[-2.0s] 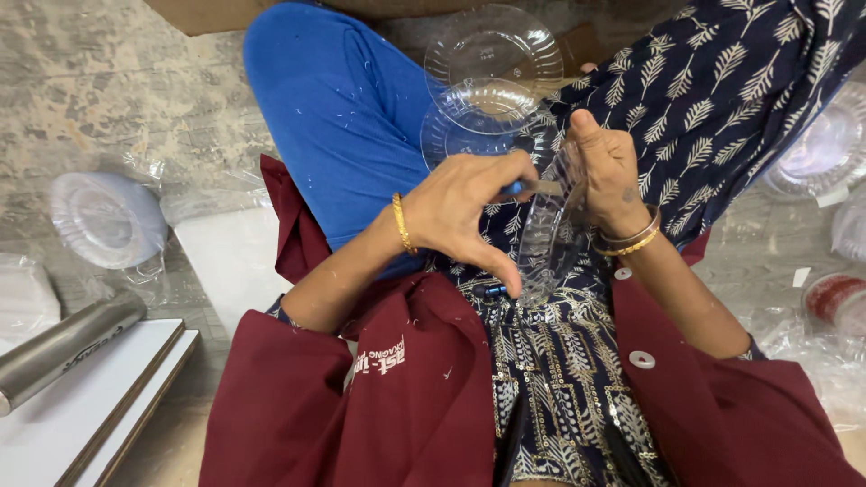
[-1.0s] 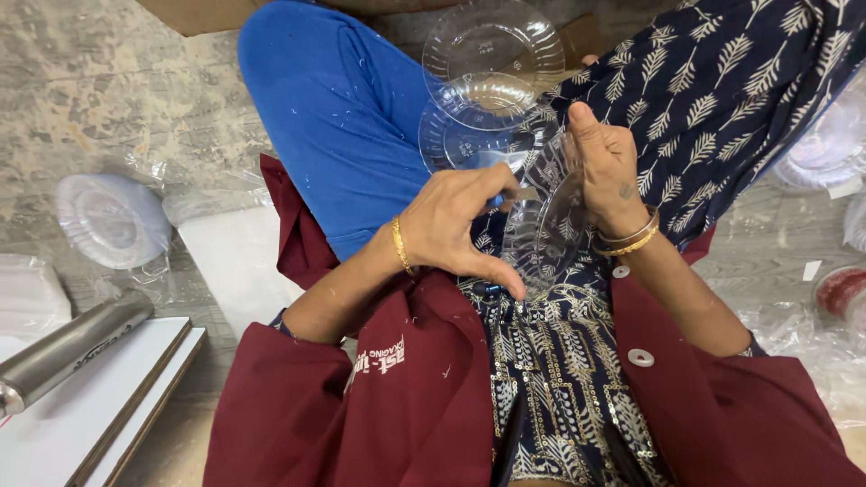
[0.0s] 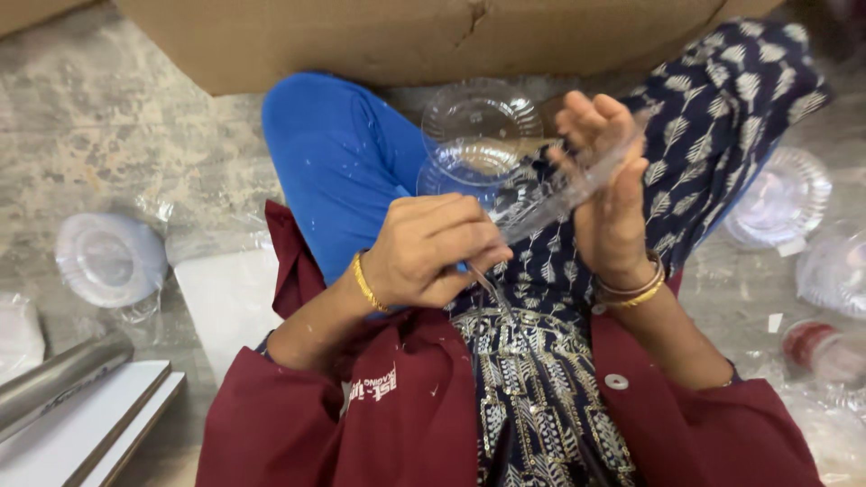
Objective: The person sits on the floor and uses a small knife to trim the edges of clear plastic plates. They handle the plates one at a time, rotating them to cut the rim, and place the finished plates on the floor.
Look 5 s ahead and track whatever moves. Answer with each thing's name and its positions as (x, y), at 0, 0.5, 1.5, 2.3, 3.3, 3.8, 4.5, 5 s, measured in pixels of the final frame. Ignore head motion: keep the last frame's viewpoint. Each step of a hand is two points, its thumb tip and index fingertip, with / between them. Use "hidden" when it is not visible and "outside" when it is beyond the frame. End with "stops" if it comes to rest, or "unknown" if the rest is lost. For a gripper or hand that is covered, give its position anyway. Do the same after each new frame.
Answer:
small blue-handled knife: (476, 275) (394, 162) (415, 157) (506, 195) (497, 270) (506, 246) (512, 248) (514, 251)
clear plastic plate: (566, 183) (550, 92) (574, 83) (550, 269) (549, 285) stops
left hand: (500, 254)/(487, 242) (506, 195)/(523, 185) (511, 195)/(538, 176) (510, 290)/(520, 191) (508, 320)/(493, 264) (508, 321)/(495, 250) (521, 313)/(506, 247) (520, 327)/(501, 257)
right hand: (635, 166)/(598, 109) (703, 143)/(606, 59) (693, 118)/(667, 85) (550, 160)/(566, 209) (544, 181)/(562, 227) (534, 190)/(555, 233) (552, 183)/(565, 228) (557, 184)/(568, 230)

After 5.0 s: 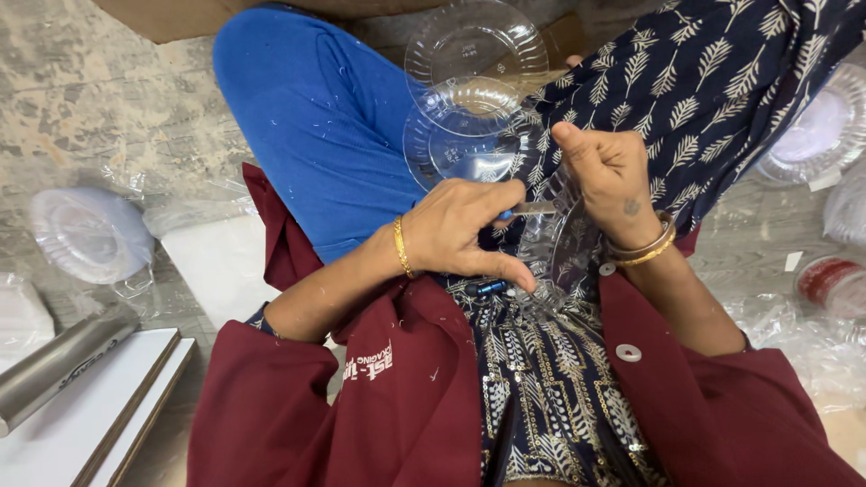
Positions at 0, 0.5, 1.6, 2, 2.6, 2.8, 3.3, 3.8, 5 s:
small blue-handled knife: (517, 210) (514, 243) (417, 203) (421, 191) (417, 174) (425, 185) (385, 164) (353, 123) (404, 133)
clear plastic plate: (558, 241) (558, 235) outside (824, 120) stops
clear plastic plate: (476, 66) (476, 66) (476, 66) (476, 66) (476, 66) (476, 66) (452, 122) (471, 45) (533, 69)
left hand: (525, 293)/(503, 216) (535, 302)/(511, 241) (462, 221)/(437, 212) (467, 191)/(442, 197) (462, 169)/(441, 180) (466, 177)/(445, 187) (427, 147)/(409, 155) (397, 104)/(368, 24) (438, 88)/(408, 1)
right hand: (566, 127)/(577, 180) (571, 124)/(577, 177) outside (862, 26)/outside outside (495, 125)/(504, 56) (502, 126)/(489, 111) (479, 172)/(478, 144) (617, 36)/(619, 10)

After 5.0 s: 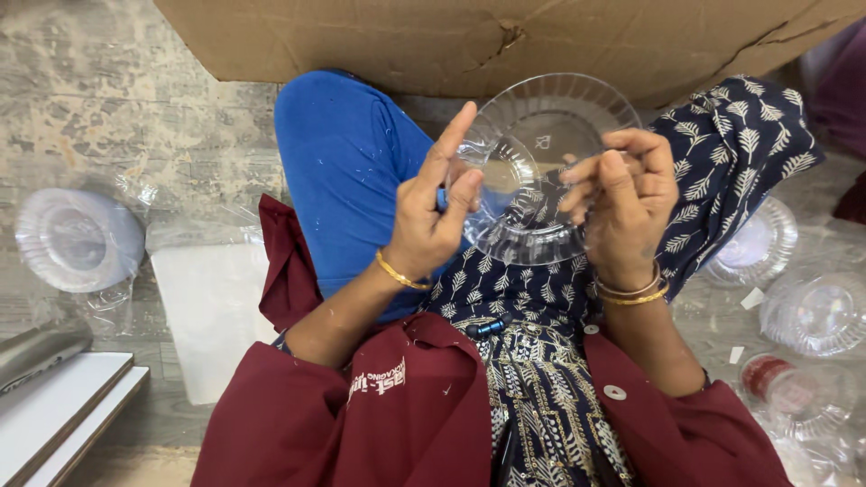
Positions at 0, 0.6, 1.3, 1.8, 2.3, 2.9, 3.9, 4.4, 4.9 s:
small blue-handled knife: (441, 199) (452, 221) (458, 228) (440, 193) (475, 191) (504, 230) (500, 227) (495, 253) (501, 234)
clear plastic plate: (548, 168) (570, 158) (608, 130) (538, 201) (548, 281) (542, 300) (547, 294) (555, 275) (551, 288)
left hand: (475, 169)/(465, 104) (487, 192)/(469, 130) (503, 222)/(482, 159) (479, 187)/(483, 153) (486, 200)/(501, 190) (498, 308)/(499, 236) (492, 318)/(494, 229) (505, 307)/(489, 251) (496, 313)/(489, 240)
right hand: (612, 155)/(613, 138) (633, 150)/(637, 136) (667, 140)/(673, 134) (587, 178)/(597, 153) (549, 201)/(547, 217) (541, 222)/(535, 230) (540, 215)/(544, 225) (559, 191)/(556, 210) (547, 203)/(548, 215)

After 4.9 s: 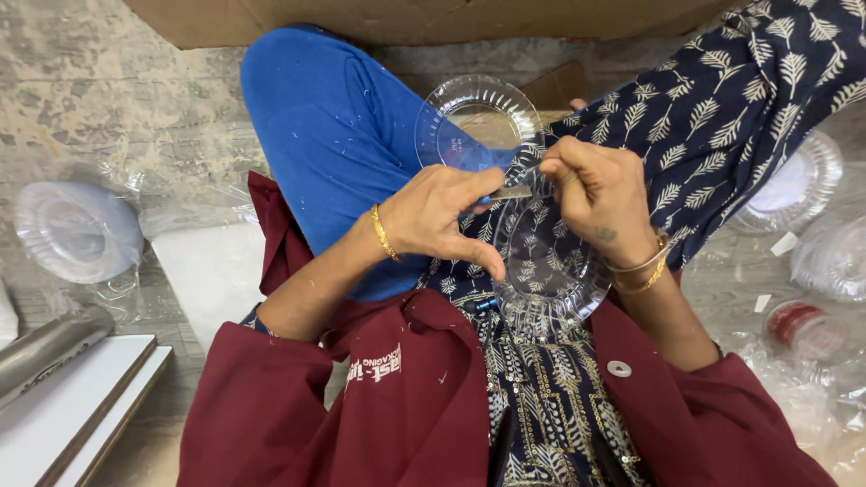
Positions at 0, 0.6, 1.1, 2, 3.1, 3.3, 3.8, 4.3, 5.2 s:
small blue-handled knife: (498, 195) (491, 206) (496, 195) (498, 198) (499, 192) (499, 198) (501, 183) (499, 186) (505, 165)
clear plastic plate: (553, 250) (562, 233) (556, 233) (558, 233) (562, 228) (562, 226) (568, 222) (574, 210) (576, 205)
left hand: (496, 281)/(486, 201) (507, 270)/(489, 206) (506, 264)/(490, 203) (508, 278)/(483, 206) (513, 266)/(481, 202) (514, 253)/(494, 208) (516, 262)/(485, 194) (524, 255)/(494, 195) (525, 255)/(502, 171)
right hand: (548, 156)/(550, 169) (566, 137)/(567, 157) (563, 140)/(563, 159) (563, 140)/(562, 159) (567, 130)/(566, 150) (575, 128)/(571, 151) (580, 121)/(578, 145) (592, 107)/(589, 136) (593, 104)/(589, 133)

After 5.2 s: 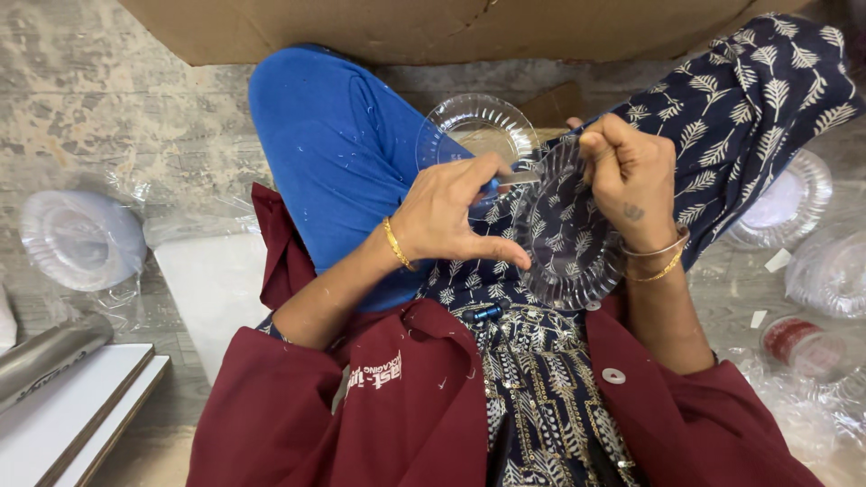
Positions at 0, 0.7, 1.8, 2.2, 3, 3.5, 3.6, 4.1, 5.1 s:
small blue-handled knife: (503, 181) (478, 216) (465, 212) (452, 207) (411, 183) (423, 204) (421, 204) (471, 201) (487, 243)
clear plastic plate: (571, 221) (838, 106) (768, 215) stops
clear plastic plate: (476, 150) (476, 150) (476, 150) (476, 150) (506, 194) (523, 174) (523, 184) (539, 264) (538, 302)
left hand: (522, 268)/(500, 187) (510, 245)/(484, 225) (501, 217)/(480, 217) (486, 209)/(462, 212) (445, 169)/(427, 128) (454, 173)/(442, 124) (459, 181)/(453, 136) (486, 256)/(488, 179) (480, 326)/(478, 241)
right hand: (587, 124)/(584, 151) outside (859, 106)/outside (517, 137)/(527, 83) (538, 125)/(539, 89) (573, 124)/(566, 104) (569, 131)/(560, 120) (535, 205)/(533, 207) (527, 239)/(532, 246)

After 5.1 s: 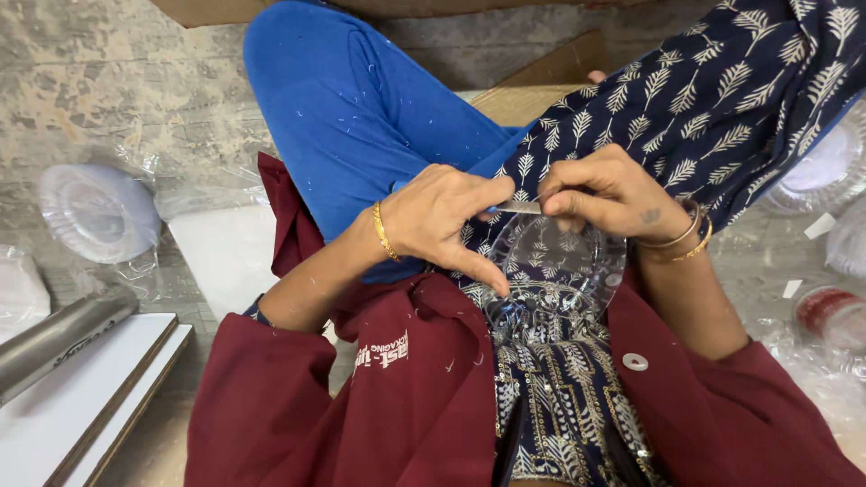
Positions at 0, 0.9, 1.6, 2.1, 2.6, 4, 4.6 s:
small blue-handled knife: (503, 207) (502, 220) (505, 221) (509, 218) (499, 258) (495, 235) (514, 224)
left hand: (495, 295)/(493, 205) (492, 312)/(481, 225) (502, 311)/(492, 223) (505, 312)/(497, 222) (507, 322)/(494, 256) (504, 322)/(491, 249) (506, 317)/(493, 230)
right hand: (547, 202)/(552, 210) (546, 209)/(553, 215) (552, 205)/(558, 214) (566, 199)/(573, 208) stops

